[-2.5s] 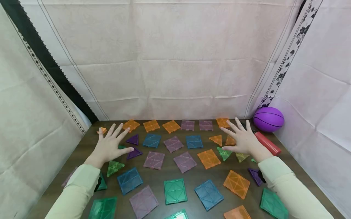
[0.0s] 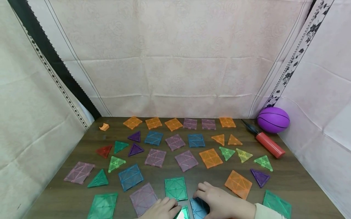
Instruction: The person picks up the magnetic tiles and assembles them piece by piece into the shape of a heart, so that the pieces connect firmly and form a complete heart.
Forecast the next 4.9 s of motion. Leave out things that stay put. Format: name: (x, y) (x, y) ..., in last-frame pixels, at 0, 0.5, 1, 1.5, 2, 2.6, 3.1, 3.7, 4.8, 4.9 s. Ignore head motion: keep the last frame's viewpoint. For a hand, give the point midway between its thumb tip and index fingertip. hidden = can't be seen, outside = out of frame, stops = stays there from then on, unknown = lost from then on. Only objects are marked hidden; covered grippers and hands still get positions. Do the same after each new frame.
blue square magnetic tile: (200, 209) (198, 211) (198, 211) (198, 211) (198, 205) (197, 202) (200, 201) stops
green square magnetic tile: (183, 214) (183, 214) (178, 214) (179, 213) (178, 208) (177, 204) stops
green square magnetic tile: (176, 189) (176, 189) (177, 188) (178, 189) (178, 183) (176, 180) stops
purple square magnetic tile: (186, 161) (186, 161) (186, 161) (186, 161) (186, 161) (186, 161) (184, 160) (185, 160) (191, 177) (191, 177)
left hand: (181, 217) (182, 216) (176, 192) (177, 201) (177, 196) (177, 196) unknown
right hand: (193, 211) (191, 213) (193, 213) (193, 214) (192, 205) (191, 200) (184, 159) (182, 161) (188, 178) (188, 178)

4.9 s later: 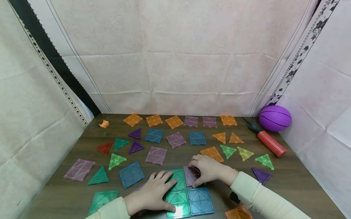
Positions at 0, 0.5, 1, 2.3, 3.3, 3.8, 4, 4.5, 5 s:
orange square magnetic tile: (212, 155) (212, 155) (211, 156) (209, 154) (196, 159) (196, 161) stops
right hand: (189, 177) (190, 175) (204, 155) (201, 151) (190, 157) (191, 158) (191, 158) (195, 135) (194, 134)

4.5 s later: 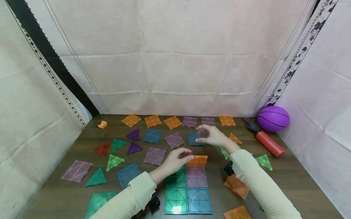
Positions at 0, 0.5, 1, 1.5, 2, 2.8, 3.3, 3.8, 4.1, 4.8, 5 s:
blue square magnetic tile: (195, 139) (195, 139) (195, 140) (200, 146) (212, 155) (211, 172) stops
orange square magnetic tile: (236, 186) (236, 186) (236, 186) (236, 186) (236, 186) (236, 186) (236, 186) (236, 186) (235, 185) (231, 186) (229, 187)
right hand: (194, 135) (192, 135) (192, 139) (196, 142) (210, 148) (208, 164) (205, 163) (217, 169) (228, 177) stops

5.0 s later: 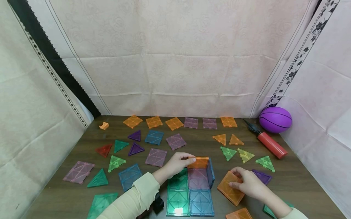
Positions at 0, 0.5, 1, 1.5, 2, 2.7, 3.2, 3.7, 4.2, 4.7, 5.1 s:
orange square magnetic tile: (231, 188) (227, 191) (224, 196) (222, 198) (217, 197) stops
orange square magnetic tile: (239, 215) (239, 215) (239, 215) (239, 215) (239, 215) (239, 215) (238, 215) (234, 211) (234, 212) (219, 214) (208, 216)
right hand: (228, 180) (226, 183) (223, 188) (218, 189) (211, 188) (225, 205) (230, 216) (229, 211) (227, 214) outside outside

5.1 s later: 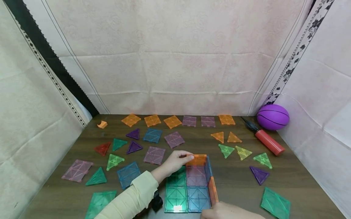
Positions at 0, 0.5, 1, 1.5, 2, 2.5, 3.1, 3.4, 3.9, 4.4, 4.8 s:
orange square magnetic tile: (206, 212) (191, 214) (196, 207) (198, 208) (199, 208) (203, 208) stops
blue square magnetic tile: (128, 174) (128, 174) (128, 174) (128, 174) (128, 174) (128, 174) (128, 174) (132, 173) (132, 172) (139, 165) (164, 153)
left hand: (193, 156) (193, 157) (193, 157) (193, 157) (190, 153) (162, 148) (135, 163) (133, 171) (133, 167) (140, 161) (165, 151)
right hand: outside (188, 216) (194, 205) (196, 206) (196, 203) (200, 164) (198, 160) stops

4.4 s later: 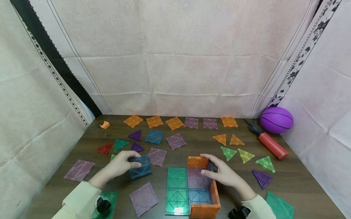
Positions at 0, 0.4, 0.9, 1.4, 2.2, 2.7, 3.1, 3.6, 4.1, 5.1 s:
blue square magnetic tile: (140, 167) (165, 155) (178, 160) stops
green square magnetic tile: (108, 203) (108, 203) (108, 203) (108, 203) (108, 203) (108, 203) (106, 203) (105, 204) (119, 201) (175, 208)
left hand: (141, 162) (166, 153) (179, 158) (180, 159) (123, 175) (107, 197) (107, 202) (109, 201) (119, 199) (174, 211)

